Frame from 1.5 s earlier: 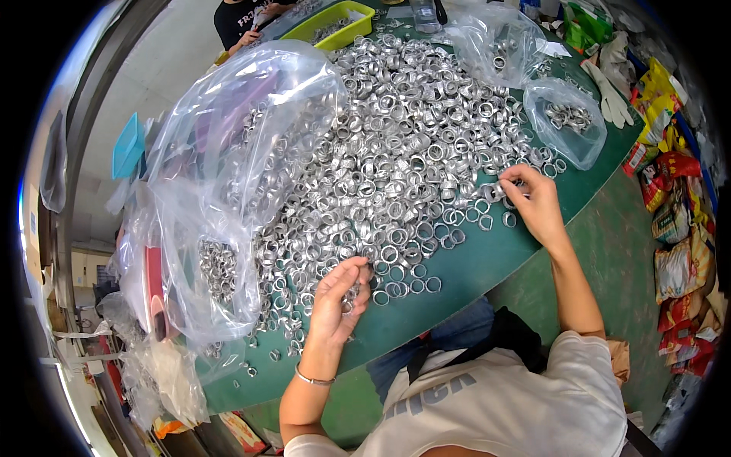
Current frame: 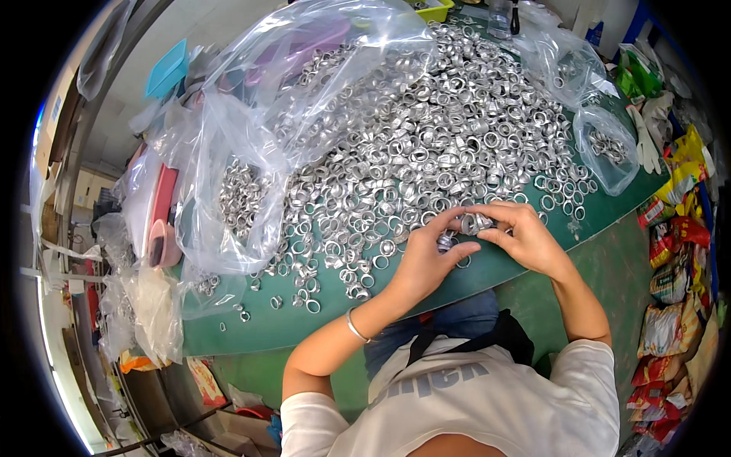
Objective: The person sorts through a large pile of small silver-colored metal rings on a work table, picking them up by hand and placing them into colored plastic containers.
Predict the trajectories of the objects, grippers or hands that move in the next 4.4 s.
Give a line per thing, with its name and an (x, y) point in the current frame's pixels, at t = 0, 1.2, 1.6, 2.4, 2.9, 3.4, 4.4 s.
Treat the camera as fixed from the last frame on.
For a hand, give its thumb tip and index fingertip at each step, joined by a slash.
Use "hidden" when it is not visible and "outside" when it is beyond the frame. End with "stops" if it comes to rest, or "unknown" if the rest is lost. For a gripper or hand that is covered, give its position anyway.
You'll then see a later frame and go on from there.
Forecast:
handful of silver rings: (445, 240) (424, 284) (431, 310) (427, 299) (431, 309) (434, 300) (438, 327)
cluster of nested silver rings: (473, 223) (453, 267) (458, 288) (524, 216) (517, 229) (527, 217) (471, 312)
left hand: (470, 242)/(466, 211) (452, 281)/(445, 255) (455, 296)/(447, 275) (445, 289)/(450, 273) (450, 297)/(456, 283) (452, 295)/(459, 281) (470, 330)/(469, 298)
right hand: (480, 236)/(473, 211) (465, 274)/(455, 257) (464, 289)/(459, 273) (520, 228)/(534, 218) (515, 235)/(530, 228) (518, 225)/(535, 223) (474, 325)/(474, 305)

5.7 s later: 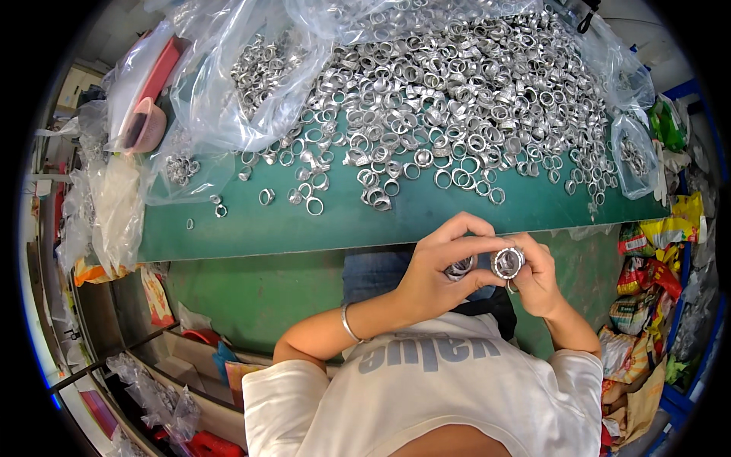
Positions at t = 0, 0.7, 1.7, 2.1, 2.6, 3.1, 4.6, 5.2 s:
handful of silver rings: (459, 267) (457, 266) (434, 250) (438, 250) (431, 259) (433, 248) (438, 260) (431, 244)
cluster of nested silver rings: (507, 263) (497, 265) (472, 247) (479, 243) (475, 251) (481, 238) (478, 247) (474, 233)
single silver ring: (513, 286) hidden hidden hidden (485, 283) (490, 273) hidden hidden
left hand: (497, 281)/(505, 242) (495, 291)/(505, 247) (470, 260)/(477, 224) (465, 251)/(476, 225) (472, 267)/(474, 239) (471, 257)/(467, 224) (480, 271)/(473, 238) (463, 234)/(464, 236)
right hand: (519, 274)/(491, 243) (486, 281)/(503, 256) (486, 251)/(483, 269) (461, 254)/(482, 235) (481, 255)/(474, 259) (500, 216)/(481, 260) (487, 251)/(483, 232) (483, 236)/(480, 226)

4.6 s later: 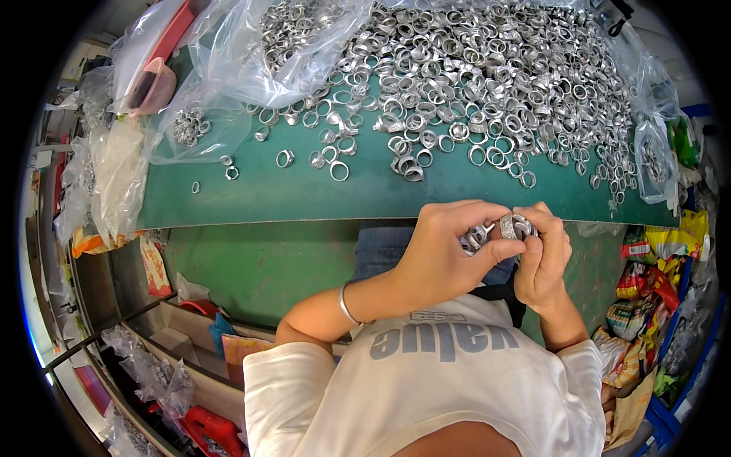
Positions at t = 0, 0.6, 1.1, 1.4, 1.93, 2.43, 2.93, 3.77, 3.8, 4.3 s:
handful of silver rings: (474, 238) (467, 220) (468, 238) (458, 246) (465, 224) (463, 243) (463, 243) (459, 219) (463, 217) (471, 191)
cluster of nested silver rings: (516, 227) (512, 213) (507, 217) (503, 217) (509, 216) (506, 221) (502, 225) (499, 211) (502, 211) (506, 188)
left hand: (517, 253)/(511, 218) (504, 212)/(499, 215) (496, 195)/(501, 230) (492, 201)/(492, 233) (507, 225)/(501, 210) (503, 243)/(507, 197) (504, 244)/(506, 207) (502, 228)/(506, 194) (504, 229)/(508, 194) (502, 200)/(512, 172)
right hand: (525, 233)/(521, 213) (521, 217)/(516, 207) (517, 198)/(518, 211) (512, 205)/(516, 211) (525, 195)/(508, 219) (524, 197)/(505, 225) (518, 224)/(505, 226) (522, 203)/(494, 226) (523, 205)/(494, 226) (517, 193)/(512, 213)

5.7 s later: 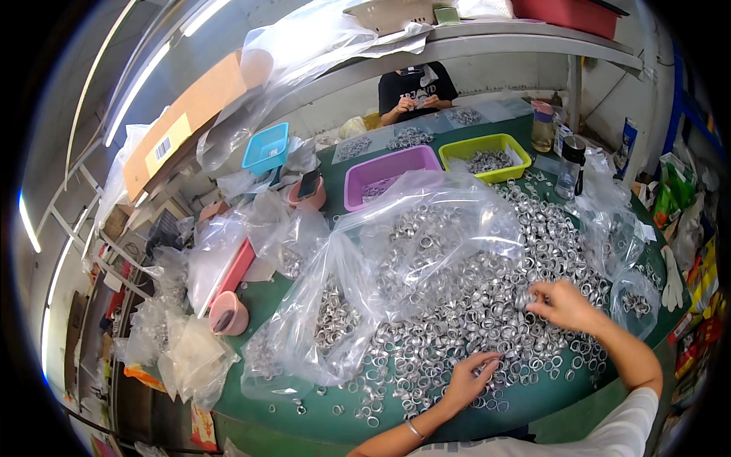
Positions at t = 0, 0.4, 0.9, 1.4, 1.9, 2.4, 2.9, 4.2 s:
handful of silver rings: (479, 370) (467, 366) (462, 370) stops
cluster of nested silver rings: (527, 300) (487, 352) (484, 360) stops
left hand: (494, 362)/(498, 353) (486, 366)/(482, 340) (479, 371)/(478, 348) stops
right hand: (530, 308)/(532, 296) (494, 360)/(492, 347) (486, 369)/(487, 350) stops

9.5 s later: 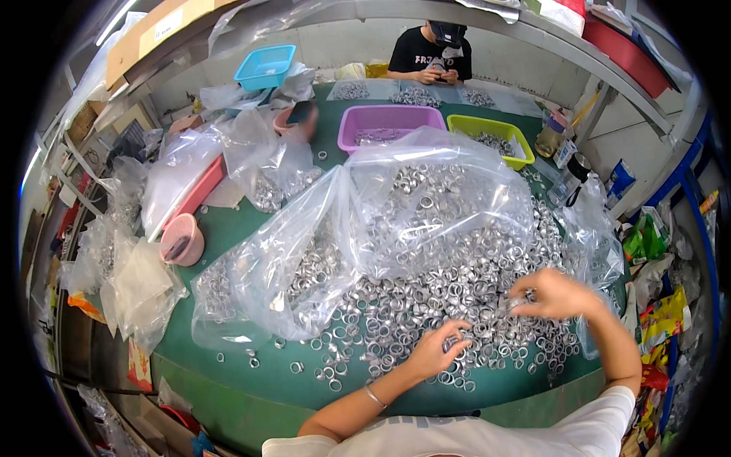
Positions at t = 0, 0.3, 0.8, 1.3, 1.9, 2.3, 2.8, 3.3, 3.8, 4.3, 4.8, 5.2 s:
handful of silver rings: (451, 342) (449, 346) hidden hidden hidden hidden hidden hidden hidden (409, 358) (414, 373) (422, 345)
cluster of nested silver rings: (516, 302) (515, 150) (473, 125) (469, 122) (465, 115) (462, 114) (460, 114) (461, 114) hidden hidden hidden hidden
left hand: (468, 344)/(468, 328) (464, 344)/(465, 337) (461, 354)/(464, 346) stops
right hand: (515, 315)/(515, 300) (516, 155)/(523, 154) (472, 119)/(472, 121) (470, 121)/(467, 119) (468, 117)/(463, 117) (467, 114)/(460, 113) (458, 116)/(458, 112) (458, 111)/(458, 107) (497, 99)/(498, 107) (487, 352)/(489, 339) (495, 339)/(495, 335) (502, 338)/(485, 339)

